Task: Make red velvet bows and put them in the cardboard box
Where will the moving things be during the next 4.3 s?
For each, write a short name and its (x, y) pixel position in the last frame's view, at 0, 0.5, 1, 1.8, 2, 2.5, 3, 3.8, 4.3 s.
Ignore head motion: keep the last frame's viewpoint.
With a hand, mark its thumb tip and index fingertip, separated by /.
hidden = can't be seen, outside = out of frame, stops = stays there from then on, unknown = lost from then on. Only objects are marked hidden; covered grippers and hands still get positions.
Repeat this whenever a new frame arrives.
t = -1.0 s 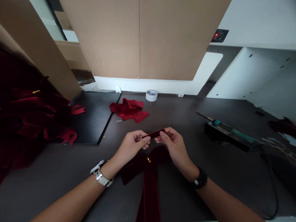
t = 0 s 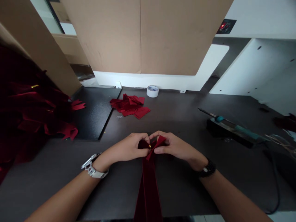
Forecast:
red velvet bow: (149, 152) (150, 150) (152, 152) (153, 151) (154, 150) (153, 148) (155, 147) (151, 143) (149, 143)
short red velvet strip: (157, 145) (158, 142) (161, 145) (157, 143) (156, 138) (155, 136) (155, 135) (150, 140) (150, 137)
left hand: (150, 151)/(150, 149) (151, 148)/(151, 145) (158, 161)/(154, 148) (156, 159)/(153, 148) (155, 157)/(152, 145) (156, 154)/(153, 143) (153, 149)/(155, 143) (150, 142)/(149, 141) (152, 137)/(149, 138)
right hand: (153, 151)/(149, 142) (153, 150)/(151, 144) (155, 157)/(156, 152) (152, 152)/(153, 150) (153, 143)/(153, 145) (152, 139)/(155, 143) (151, 136)/(156, 142) (156, 153)/(150, 154) (153, 145)/(150, 148)

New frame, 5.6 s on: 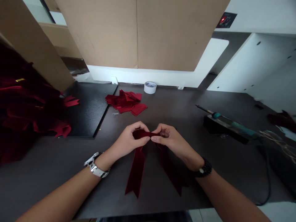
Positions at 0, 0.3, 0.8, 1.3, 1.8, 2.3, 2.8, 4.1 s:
red velvet bow: (150, 138) (150, 138) (152, 139) (154, 142) (156, 143) (151, 137) (150, 135) (148, 133)
short red velvet strip: (151, 134) (151, 135) (154, 135) (155, 139) (157, 140) (152, 132) (150, 130) (148, 128)
teal soldering iron on black stand: (229, 128) (229, 128) (229, 128) (229, 128) (229, 128) (229, 128) hidden (217, 182)
left hand: (149, 137)/(148, 134) (150, 137)/(148, 135) (150, 138)/(150, 134) (152, 141)/(151, 137) (154, 143)/(154, 137) (146, 132)/(145, 130) (144, 130)/(142, 128) (142, 128)/(139, 128)
right hand: (150, 138)/(156, 136) (151, 139)/(156, 138) (154, 137)/(155, 135) (155, 141)/(157, 139) (157, 142)/(158, 139) (190, 143)/(190, 143) unknown

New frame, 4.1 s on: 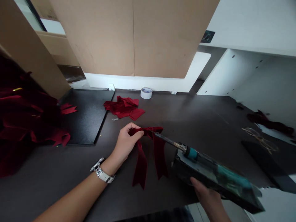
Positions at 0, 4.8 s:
teal soldering iron on black stand: (213, 176) (214, 126)
right hand: (185, 176)/(186, 167) (200, 127)/(205, 122)

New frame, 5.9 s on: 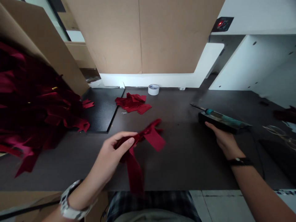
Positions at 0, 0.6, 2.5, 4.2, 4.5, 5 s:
red velvet bow: hidden hidden hidden (39, 90) (124, 112) (146, 162)
left hand: (135, 142)/(137, 138) (136, 146)/(131, 145) unknown
right hand: (204, 121)/(211, 119) (210, 136)/(213, 132) unknown

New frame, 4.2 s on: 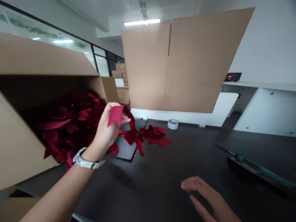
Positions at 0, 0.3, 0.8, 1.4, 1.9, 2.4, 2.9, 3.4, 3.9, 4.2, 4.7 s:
red velvet bow: (131, 131) (167, 148) (189, 191) (176, 189) (178, 186) stops
short red velvet strip: hidden hidden hidden hidden hidden (178, 155) (175, 163) (175, 165) (179, 161) (180, 160) (178, 162)
short red velvet strip: hidden hidden hidden hidden hidden hidden hidden (178, 154) (158, 138) stops
left hand: (125, 110)/(120, 109) (156, 119)/(152, 120) (142, 130)/(139, 124) (159, 146)/(161, 146) (163, 139)/(163, 141) (177, 158)/(178, 161) (171, 149)/(173, 153) (170, 148)/(175, 150) (166, 149)/(166, 150) (178, 161)/(177, 158) (180, 161)/(176, 159)

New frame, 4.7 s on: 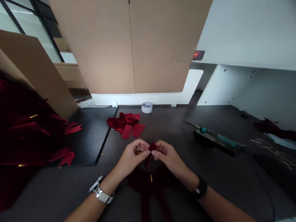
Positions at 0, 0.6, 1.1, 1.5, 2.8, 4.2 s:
short red velvet strip: (151, 152) (148, 157) (150, 149) (152, 147) (154, 146) (161, 141)
left hand: (152, 152)/(149, 149) (151, 154)/(150, 152) (153, 154)/(151, 150) (152, 151)/(151, 151) (151, 150)/(152, 154) (143, 143)/(140, 143)
right hand: (151, 151)/(153, 151) (152, 153)/(151, 153) (155, 145)/(157, 146) (153, 146)/(156, 149) (155, 145)/(155, 150) (160, 141)/(161, 142)

